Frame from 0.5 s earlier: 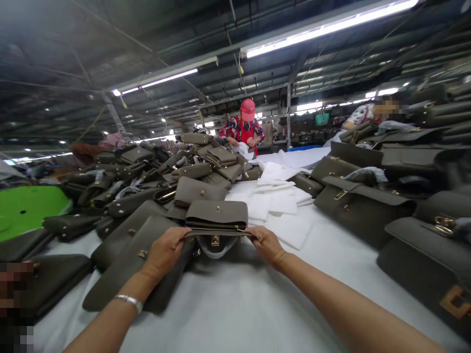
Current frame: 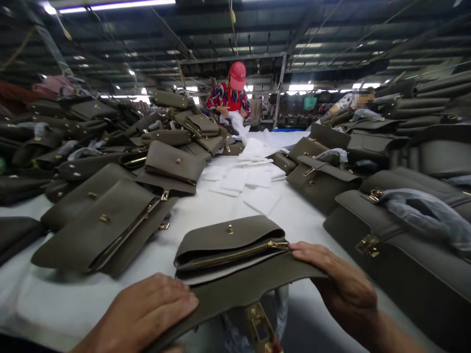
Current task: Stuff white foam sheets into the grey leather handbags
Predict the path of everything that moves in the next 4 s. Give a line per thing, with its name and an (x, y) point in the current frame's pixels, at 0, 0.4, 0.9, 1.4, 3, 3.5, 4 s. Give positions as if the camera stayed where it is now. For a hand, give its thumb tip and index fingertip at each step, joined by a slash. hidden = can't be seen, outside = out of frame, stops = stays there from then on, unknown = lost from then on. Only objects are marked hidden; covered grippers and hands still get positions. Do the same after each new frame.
grey leather handbag: (234, 270) (238, 289) (267, 275) (273, 270) (252, 251) (255, 233) hidden
white foam sheet: (263, 200) (263, 200) (263, 200) (263, 200) (263, 200) (263, 200) (251, 188)
right hand: (311, 272)/(299, 258) (327, 319)/(312, 302) (360, 338)/(349, 313) (343, 298)/(327, 283) unknown

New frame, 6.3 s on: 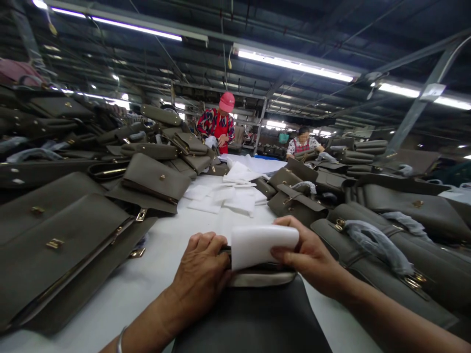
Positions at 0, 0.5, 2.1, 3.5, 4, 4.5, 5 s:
grey leather handbag: (250, 304) (246, 300) (257, 306) (242, 283) (262, 311) (265, 305) (267, 317)
white foam sheet: (261, 246) (246, 238) (259, 266) (255, 259) (258, 269) (252, 267) hidden
left hand: (231, 267)/(232, 260) (227, 254)/(224, 266) (222, 259)/(231, 251) (230, 254)/(233, 256) (230, 252)/(233, 256) (228, 255)/(236, 249) (223, 253)/(236, 246)
right hand: (273, 251)/(275, 233) (259, 242)/(262, 230) (270, 263)/(258, 260) (276, 264)/(264, 264) (267, 258)/(248, 257) (250, 254)/(255, 255) unknown

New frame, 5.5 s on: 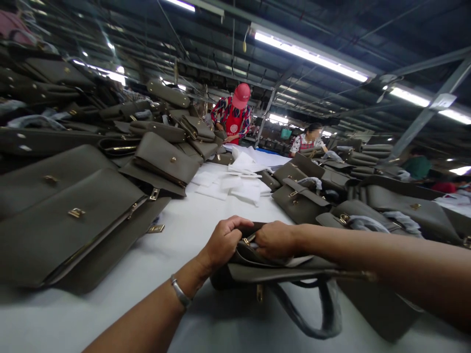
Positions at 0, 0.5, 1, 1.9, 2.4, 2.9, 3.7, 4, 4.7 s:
grey leather handbag: (269, 265) (280, 281) (279, 286) (267, 282) (269, 286) (271, 286) (264, 272) (265, 276) (261, 284)
white foam sheet: hidden hidden (253, 244) (269, 246) (269, 246) hidden hidden hidden hidden
left hand: (239, 235)/(253, 227) (249, 226)/(255, 227) (248, 224)/(252, 225) (250, 224)/(247, 236) (248, 225)/(246, 234) (247, 221)/(252, 228) (247, 227)/(250, 221) (247, 242)/(243, 239) (252, 247)/(250, 247)
right hand: (259, 252)/(264, 252) (255, 247)/(259, 250) (252, 251)/(265, 252) (294, 248)/(291, 248) (293, 240)/(293, 247) (256, 250)/(255, 241) (245, 232)/(242, 233) (250, 231)/(246, 233) (259, 232)/(256, 233)

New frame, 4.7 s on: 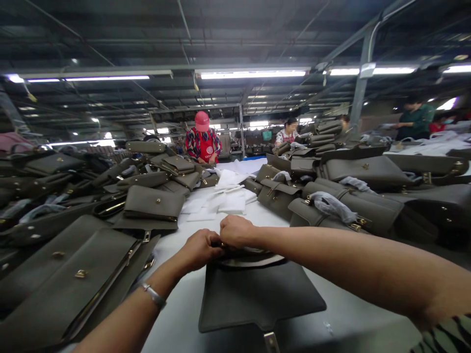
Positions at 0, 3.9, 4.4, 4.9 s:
grey leather handbag: (254, 284) (304, 167) stops
grey leather handbag: (151, 208) (173, 206) (164, 210) (175, 189)
left hand: (222, 253)/(223, 253) (172, 205)/(175, 200) (171, 205)/(172, 208) (174, 175)/(174, 179)

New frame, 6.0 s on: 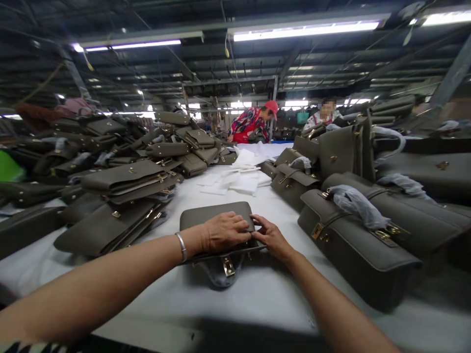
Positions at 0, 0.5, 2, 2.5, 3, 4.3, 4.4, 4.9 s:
grey leather handbag: (217, 230) (217, 231) (234, 221) stops
white foam sheet: (244, 184) (244, 184) (244, 184) (241, 186) (224, 173) (241, 281) (285, 225) (249, 232)
left hand: (243, 240)/(247, 237) (249, 240)/(246, 240) (194, 236)/(196, 236) unknown
right hand: (252, 233)/(250, 216) (258, 228)/(252, 218) (273, 208)/(273, 210) (244, 192)/(245, 185) (240, 168)/(230, 167) (259, 284)/(254, 266) (288, 234)/(293, 220) (268, 242)/(252, 228)

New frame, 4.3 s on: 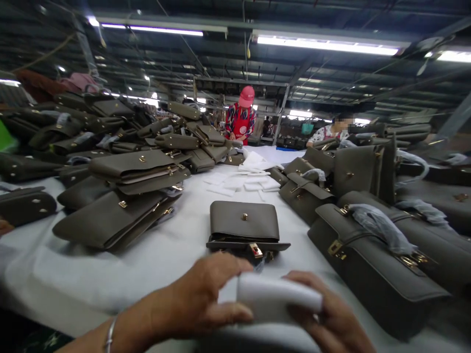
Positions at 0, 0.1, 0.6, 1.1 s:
grey leather handbag: (244, 227) (244, 227) (244, 226) (255, 250)
white foam sheet: (274, 297) (318, 241) (268, 241) (281, 260)
left hand: (243, 308)/(250, 277) (237, 238)/(236, 225) (226, 216)/(227, 218) (237, 223)/(231, 231)
right hand: (295, 303)/(287, 282) (327, 252)/(328, 236) (288, 254)/(273, 237) (304, 264)/(288, 242)

